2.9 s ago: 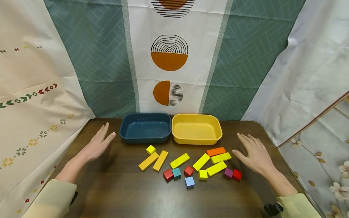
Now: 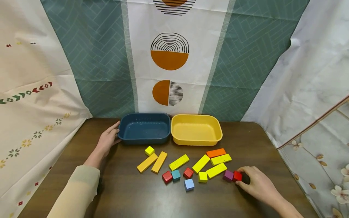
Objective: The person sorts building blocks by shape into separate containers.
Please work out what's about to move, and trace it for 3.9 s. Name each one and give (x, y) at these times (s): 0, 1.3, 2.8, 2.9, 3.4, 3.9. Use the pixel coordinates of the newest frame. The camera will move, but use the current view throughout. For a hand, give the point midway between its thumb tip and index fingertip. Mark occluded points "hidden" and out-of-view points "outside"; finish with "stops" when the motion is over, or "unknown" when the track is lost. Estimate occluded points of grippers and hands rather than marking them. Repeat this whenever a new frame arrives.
bright red cube: (238, 176) (216, 145) (169, 129) (168, 128) (162, 133) (164, 131)
right hand: (235, 179) (214, 148) (168, 131) (167, 130) (161, 127) (175, 124)

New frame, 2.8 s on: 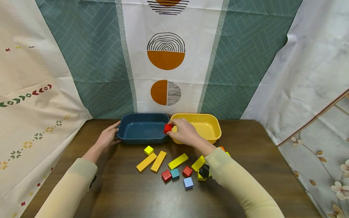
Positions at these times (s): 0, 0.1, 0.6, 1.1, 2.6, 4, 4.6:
bright red cube: (168, 128) (167, 128) (161, 133) (163, 130) stops
right hand: (166, 130) (165, 129) (160, 126) (173, 123) (226, 160) (227, 173) (227, 175)

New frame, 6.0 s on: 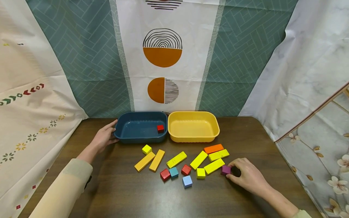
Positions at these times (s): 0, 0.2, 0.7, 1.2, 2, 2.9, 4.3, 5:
purple cube: (226, 170) (226, 170) (226, 170) (226, 169) (219, 153) (195, 131) (165, 122) (155, 133)
right hand: (226, 173) (226, 173) (226, 173) (227, 172) (220, 155) (196, 134) (164, 125) (155, 125)

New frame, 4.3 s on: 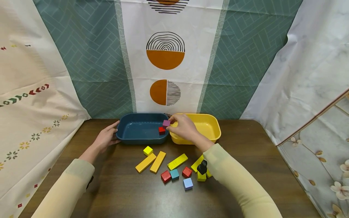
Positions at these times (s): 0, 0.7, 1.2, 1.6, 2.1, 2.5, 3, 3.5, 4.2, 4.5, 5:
purple cube: (166, 124) (157, 134) stops
right hand: (166, 126) (157, 126) (164, 121) (174, 118) (190, 125) (196, 140) (199, 159) (202, 170) (201, 177) stops

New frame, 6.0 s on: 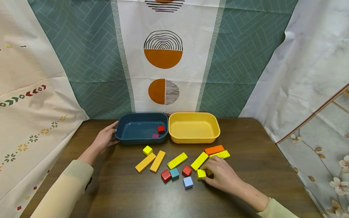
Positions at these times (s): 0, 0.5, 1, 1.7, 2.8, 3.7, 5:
yellow cube: (201, 174) (206, 158) (197, 128) (175, 115) (163, 120) (152, 128) (152, 128)
right hand: (201, 175) (206, 159) (197, 130) (174, 117) (162, 121) (158, 120) (188, 134)

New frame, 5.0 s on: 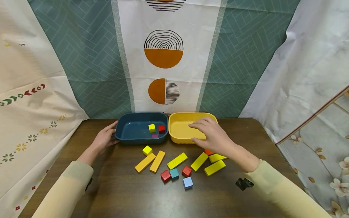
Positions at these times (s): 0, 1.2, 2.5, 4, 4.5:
right hand: (189, 134) (197, 161) (187, 184) stops

